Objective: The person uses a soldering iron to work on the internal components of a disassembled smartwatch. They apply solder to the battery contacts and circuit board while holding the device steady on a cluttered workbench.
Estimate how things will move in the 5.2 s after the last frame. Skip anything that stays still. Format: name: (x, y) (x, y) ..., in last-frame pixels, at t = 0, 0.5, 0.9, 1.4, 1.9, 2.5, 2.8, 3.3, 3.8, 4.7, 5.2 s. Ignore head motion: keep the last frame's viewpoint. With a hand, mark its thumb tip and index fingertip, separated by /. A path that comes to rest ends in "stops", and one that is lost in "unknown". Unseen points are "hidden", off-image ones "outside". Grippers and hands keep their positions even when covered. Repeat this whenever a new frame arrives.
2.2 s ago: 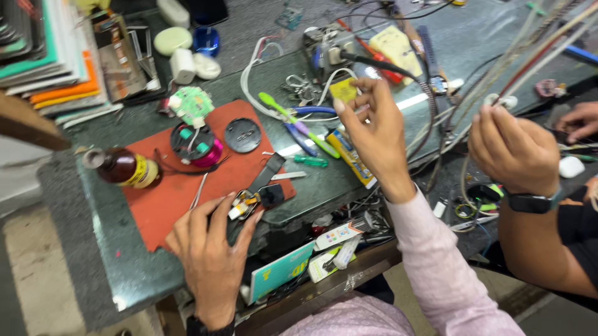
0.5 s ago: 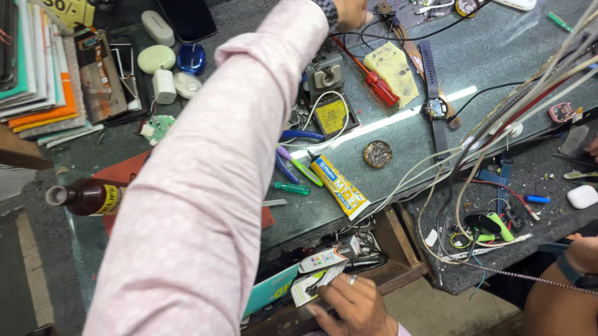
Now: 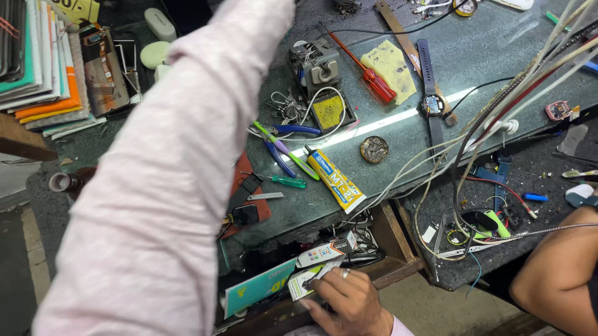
thin black charging cable: (404, 34) (396, 34) (372, 180) (390, 123) (424, 20) (310, 183) (335, 122) (361, 116) (358, 126) (373, 136) (382, 118)
right hand: (305, 301)/(317, 288) (346, 162)/(394, 106) (346, 176)/(319, 173) outside unknown

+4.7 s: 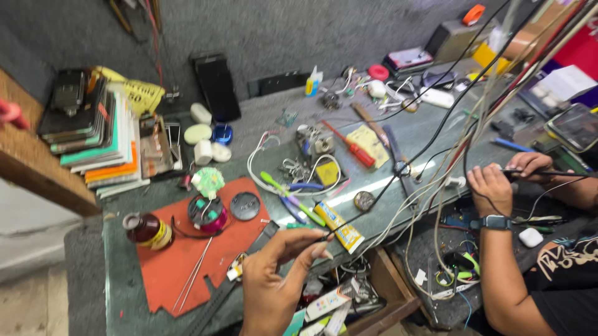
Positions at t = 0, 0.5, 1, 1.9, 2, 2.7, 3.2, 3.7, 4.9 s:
smartwatch with dark gray strap and loose screen: (237, 267) (237, 267) (237, 267) (237, 267) (237, 267) (240, 248) (243, 251) (244, 248) (287, 222)
thin black charging cable: (374, 203) (383, 188) (396, 198) (357, 222) hidden hidden hidden hidden (360, 173)
left hand: (320, 248)/(319, 236) (326, 246)/(324, 234) (336, 251)/(335, 237) (331, 268)/(317, 246) (296, 262)/(275, 236) (245, 261)/(224, 238) (246, 264)/(228, 234) (251, 261)/(229, 236) (278, 222)/(283, 207)
right hand: (477, 171)/(479, 165) (475, 173)/(475, 164) (480, 176)/(478, 166) (354, 224)/(348, 207) (351, 215)/(350, 197) (275, 254)/(265, 230) (261, 257)/(248, 233) (257, 251)/(233, 229) (341, 200)/(337, 209)

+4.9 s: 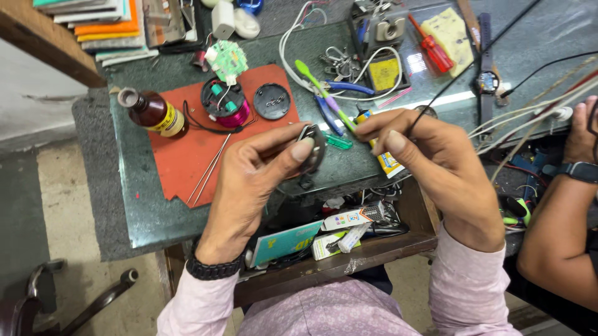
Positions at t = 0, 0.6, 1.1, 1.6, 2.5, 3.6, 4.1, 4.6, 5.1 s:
smartwatch with dark gray strap and loose screen: (311, 149) (351, 143) (354, 137) (365, 140) (364, 111) outside (400, 7) (369, 41) (363, 77)
thin black charging cable: (430, 105) (507, 54) (476, 127) (492, 110) (484, 162) (502, 101) (515, 104) (505, 106) (493, 143)
left hand: (302, 150)/(309, 130) (335, 137)/(364, 129) (336, 132)/(364, 122) (345, 135)/(375, 120) (385, 138)/(361, 84) (399, 42)/outside (425, 48)/outside (402, 74)/(358, 15) (394, 107)/(354, 41)
right hand: (392, 137)/(382, 148) (484, 92)/(430, 85) (409, 127)/(412, 115) (408, 120)/(423, 112) (412, 120)/(462, 117) (425, 47)/outside (435, 71)/outside (409, 54)/(434, 4) (404, 65)/(423, 35)

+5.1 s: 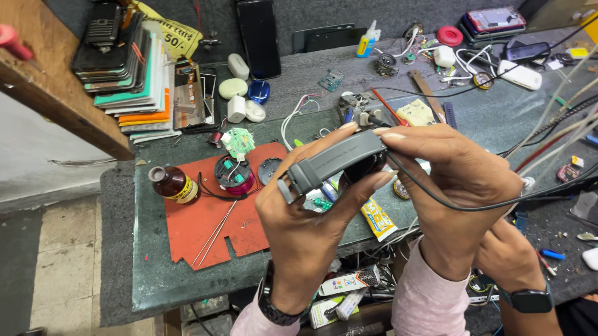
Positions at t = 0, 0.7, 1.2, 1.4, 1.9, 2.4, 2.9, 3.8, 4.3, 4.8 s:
smartwatch with dark gray strap and loose screen: (360, 157) (358, 148) (344, 151) (343, 151) (341, 148) (353, 138) (372, 153) (383, 151) (379, 149) (381, 146)
thin black charging cable: (462, 208) (468, 206) (453, 208) (456, 209) (453, 216) (454, 197) (469, 210) (475, 211) (466, 204) (466, 201)
left hand: (384, 180)/(350, 135) (382, 178)/(353, 131) (364, 180)/(335, 136) (362, 180)/(334, 137) (358, 178)/(334, 137) (379, 167)/(357, 131) (393, 181)/(375, 130) (382, 179)/(383, 144) (377, 174)/(378, 143) (377, 168)/(380, 137)
right hand: (389, 149)/(399, 131) (395, 148)/(402, 135) (383, 156)/(393, 134) (383, 155)/(393, 132) (384, 154)/(395, 132) (411, 138)/(402, 117) (406, 152)/(404, 129) (403, 147)/(416, 141) (398, 137)/(409, 139) (396, 134)/(408, 134)

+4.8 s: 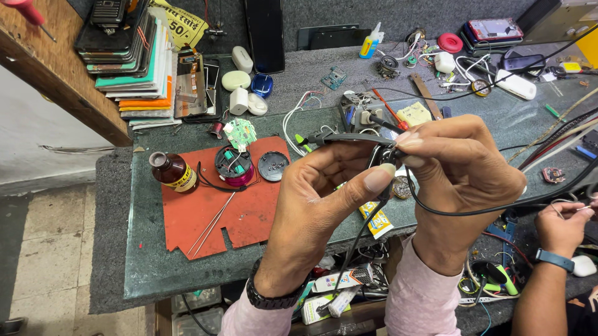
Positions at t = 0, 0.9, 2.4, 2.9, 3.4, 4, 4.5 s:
smartwatch with dark gray strap and loose screen: (385, 157) (383, 164) (354, 189) (366, 201) (394, 192) (374, 162) (361, 143)
thin black charging cable: (467, 214) (454, 215) hidden hidden (520, 264) (486, 222) (469, 199)
left hand: (381, 178)/(384, 148) (386, 187)/(385, 157) (350, 221)/(352, 166) (368, 241)/(358, 169) (415, 215)/(395, 154) (397, 186)/(367, 132) (379, 172)/(353, 121)
right hand: (400, 145)/(412, 146) (397, 145)/(412, 159) (586, 194)/(576, 197) (592, 198)/(585, 195) (440, 188)/(435, 171) (418, 159)/(420, 147) (394, 172)/(415, 119)

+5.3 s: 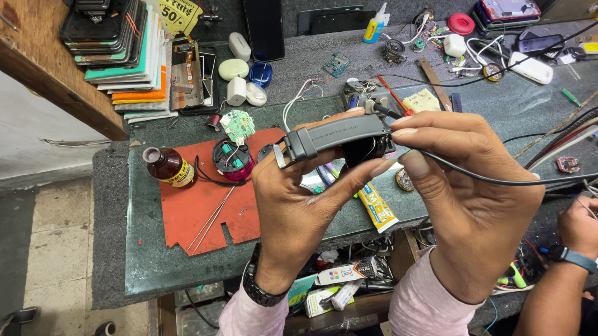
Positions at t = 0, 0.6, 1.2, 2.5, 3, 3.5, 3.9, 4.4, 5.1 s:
smartwatch with dark gray strap and loose screen: (363, 140) (362, 140) (309, 174) (266, 220) (278, 221) (269, 221) (269, 220) (266, 221) (263, 222)
thin black charging cable: (486, 179) (487, 189) (490, 135) hidden hidden hidden hidden hidden hidden
left hand: (380, 168)/(356, 114) (383, 169)/(355, 116) (336, 210)/(318, 164) (269, 238)/(252, 213) (285, 234)/(274, 198) (267, 239)/(255, 211) (267, 237)/(256, 214) (267, 235)/(254, 219) (262, 235)/(252, 225)
right hand: (402, 153)/(410, 134) (399, 158)/(409, 141) (449, 133)/(445, 133) (303, 233)/(297, 200) (285, 237)/(286, 195) (302, 223)/(301, 206) (302, 226)/(303, 216) (346, 177)/(370, 169) (417, 120)/(407, 118)

